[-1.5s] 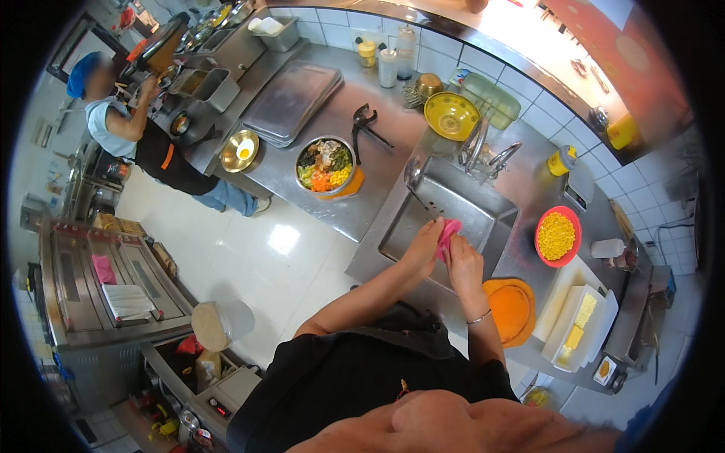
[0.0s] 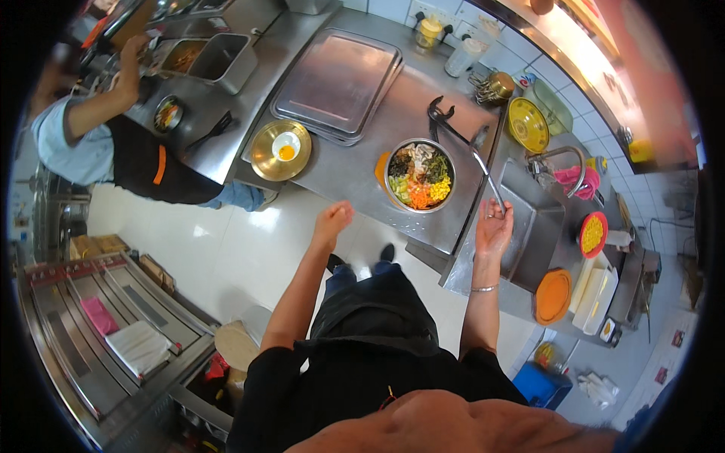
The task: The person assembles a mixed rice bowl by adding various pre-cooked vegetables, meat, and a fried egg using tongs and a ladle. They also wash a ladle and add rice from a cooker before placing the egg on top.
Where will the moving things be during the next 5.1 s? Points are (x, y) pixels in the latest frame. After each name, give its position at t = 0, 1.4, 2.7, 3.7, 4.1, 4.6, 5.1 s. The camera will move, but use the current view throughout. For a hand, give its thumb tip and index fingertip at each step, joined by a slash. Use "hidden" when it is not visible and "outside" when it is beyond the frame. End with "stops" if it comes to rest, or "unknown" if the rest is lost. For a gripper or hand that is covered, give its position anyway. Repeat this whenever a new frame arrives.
long metal ladle: (487, 174) (375, 70) (242, 54) (241, 49) (240, 47) (245, 45) (247, 42)
gold plate with fried egg: (281, 149) (281, 149) (281, 149) (278, 151) (235, 122) (235, 109) (237, 106)
left hand: (345, 209)/(348, 203) (348, 188)/(351, 179) (272, 220)/(279, 216) (265, 173)/(263, 172) (225, 148)/(224, 146) (224, 132)/(223, 132) (225, 128)/(224, 126)
right hand: (512, 210)/(506, 205) (423, 69)/(414, 68) (255, 40)/(254, 44) unknown

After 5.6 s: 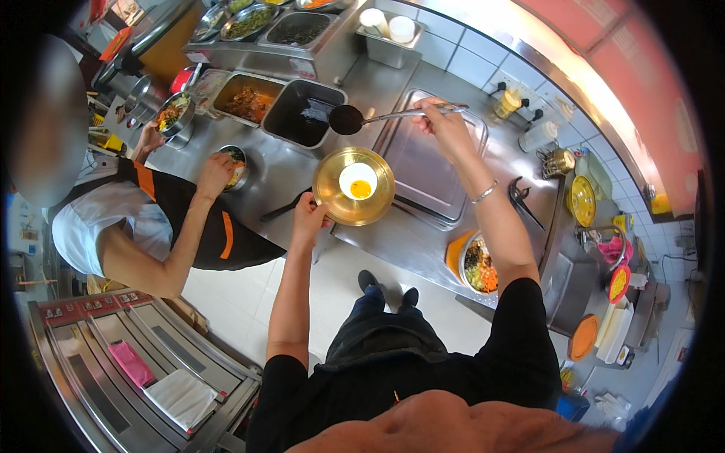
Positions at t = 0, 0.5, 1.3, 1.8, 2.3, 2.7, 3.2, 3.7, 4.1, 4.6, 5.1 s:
long metal ladle: (391, 116) (520, 237) (526, 270) (528, 275) (540, 282) (544, 294) (519, 297) (519, 298) (528, 286) (529, 287) (535, 286)
gold plate with fried egg: (353, 186) (420, 238) (411, 290) (409, 291) (407, 292) (406, 294) (403, 297) (405, 295) (406, 294) stops
left hand: (327, 204)/(323, 199) (386, 251)/(381, 245) (379, 307)/(374, 304) (378, 309)/(371, 306) (374, 311)/(369, 309) (374, 314)/(368, 311) (370, 317)/(364, 314) (372, 316)/(366, 312) (373, 313)/(367, 311) stops
right hand: (426, 104)/(418, 108) (555, 237)/(546, 236) (546, 276)/(541, 274) (547, 282)/(542, 280) (547, 303)/(548, 298) (539, 325)/(545, 325) (518, 318)/(522, 313) (517, 318)/(520, 313) (530, 310)/(532, 307) (529, 310)/(531, 307) (536, 313)/(539, 309)

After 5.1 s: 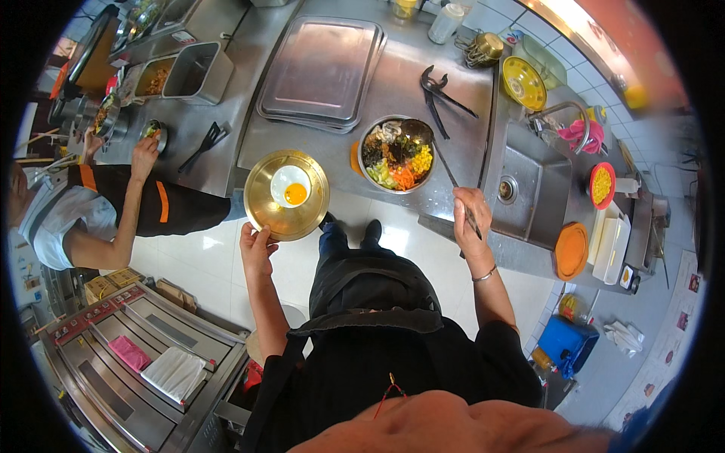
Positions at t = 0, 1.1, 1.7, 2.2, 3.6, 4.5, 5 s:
long metal ladle: (443, 164) (443, 169) (433, 174) (405, 119) (200, 65) hidden hidden
gold plate with fried egg: (287, 195) (284, 199) (285, 201) (260, 193) (212, 191) (262, 152) (253, 155)
left hand: (267, 225)/(260, 224) (265, 229)/(260, 228) (266, 230)/(261, 228) (252, 222)/(248, 221) (215, 223)/(211, 222) (258, 179)/(256, 180) (244, 302)/(250, 307)
right hand: (458, 200)/(458, 193) (456, 203)/(457, 196) (442, 204)/(443, 196) (449, 134)/(440, 131) (200, 70)/(207, 63) (295, 210)/(291, 202) (213, 263)/(210, 259)

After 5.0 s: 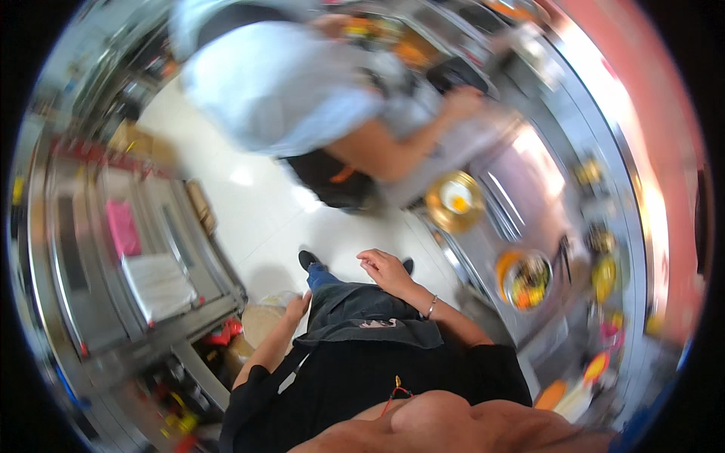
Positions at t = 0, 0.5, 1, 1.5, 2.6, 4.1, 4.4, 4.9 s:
handful of white rice: hidden hidden hidden hidden hidden (210, 28) (188, 118) (238, 234)
left hand: (315, 292)/(310, 296) (220, 287)/(225, 291) (195, 41)/(198, 29) outside outside (238, 6)/(241, 14) (207, 103)/(202, 118) (256, 224)/(257, 242)
right hand: (365, 263)/(363, 256) (199, 197)/(196, 193) (225, 55)/(227, 47) outside outside (213, 25)/(220, 24) (184, 118)/(192, 118) (233, 240)/(244, 239)

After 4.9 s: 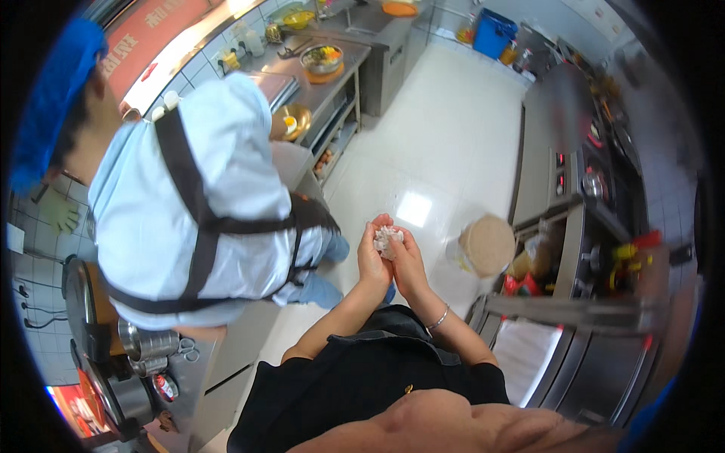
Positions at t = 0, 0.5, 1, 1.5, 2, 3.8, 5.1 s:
handful of white rice: (387, 240) (388, 114) (350, 75) (323, 59) (319, 63) hidden hidden
left hand: (366, 224)/(382, 217) (364, 109)/(375, 103) (322, 67)/(333, 66) (296, 48)/(307, 51) (297, 50)/(305, 54) (314, 90)/(306, 92) (328, 136)/(323, 141)
right hand: (394, 238)/(387, 231) (397, 104)/(387, 106) (352, 67)/(346, 68) (325, 54)/(323, 55) (325, 60)/(323, 59) (255, 101)/(242, 101) (207, 113)/(208, 116)

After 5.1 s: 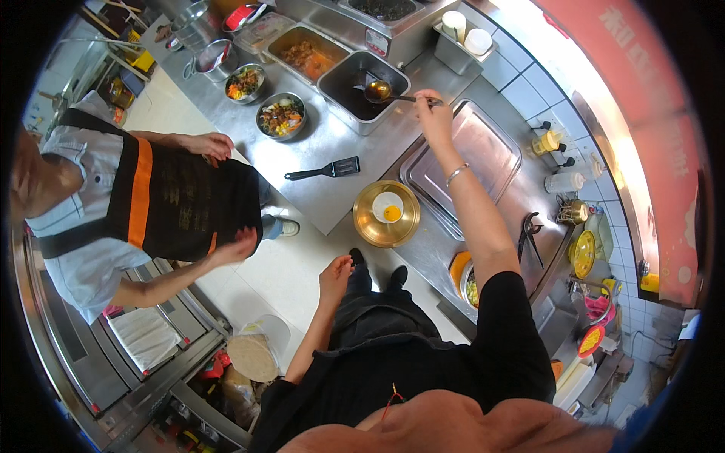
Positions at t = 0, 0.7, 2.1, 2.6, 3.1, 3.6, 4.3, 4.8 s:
long metal ladle: (402, 97) (530, 273) (521, 303) (524, 306) (526, 309) (521, 309) (523, 308) (509, 237)
left hand: (349, 264)/(350, 256) (373, 295)/(375, 288) (391, 307)/(392, 300) (392, 307)/(393, 300) (391, 309)/(393, 301) (390, 312)/(392, 305) (385, 312)/(386, 304) (356, 254)/(354, 247)
right hand: (420, 97)/(417, 98) (551, 290)/(547, 288) (528, 317)/(526, 315) (526, 322)/(527, 319) (527, 326)/(528, 323) (523, 325)/(524, 322) (519, 329)/(520, 326) (538, 262)/(535, 256)

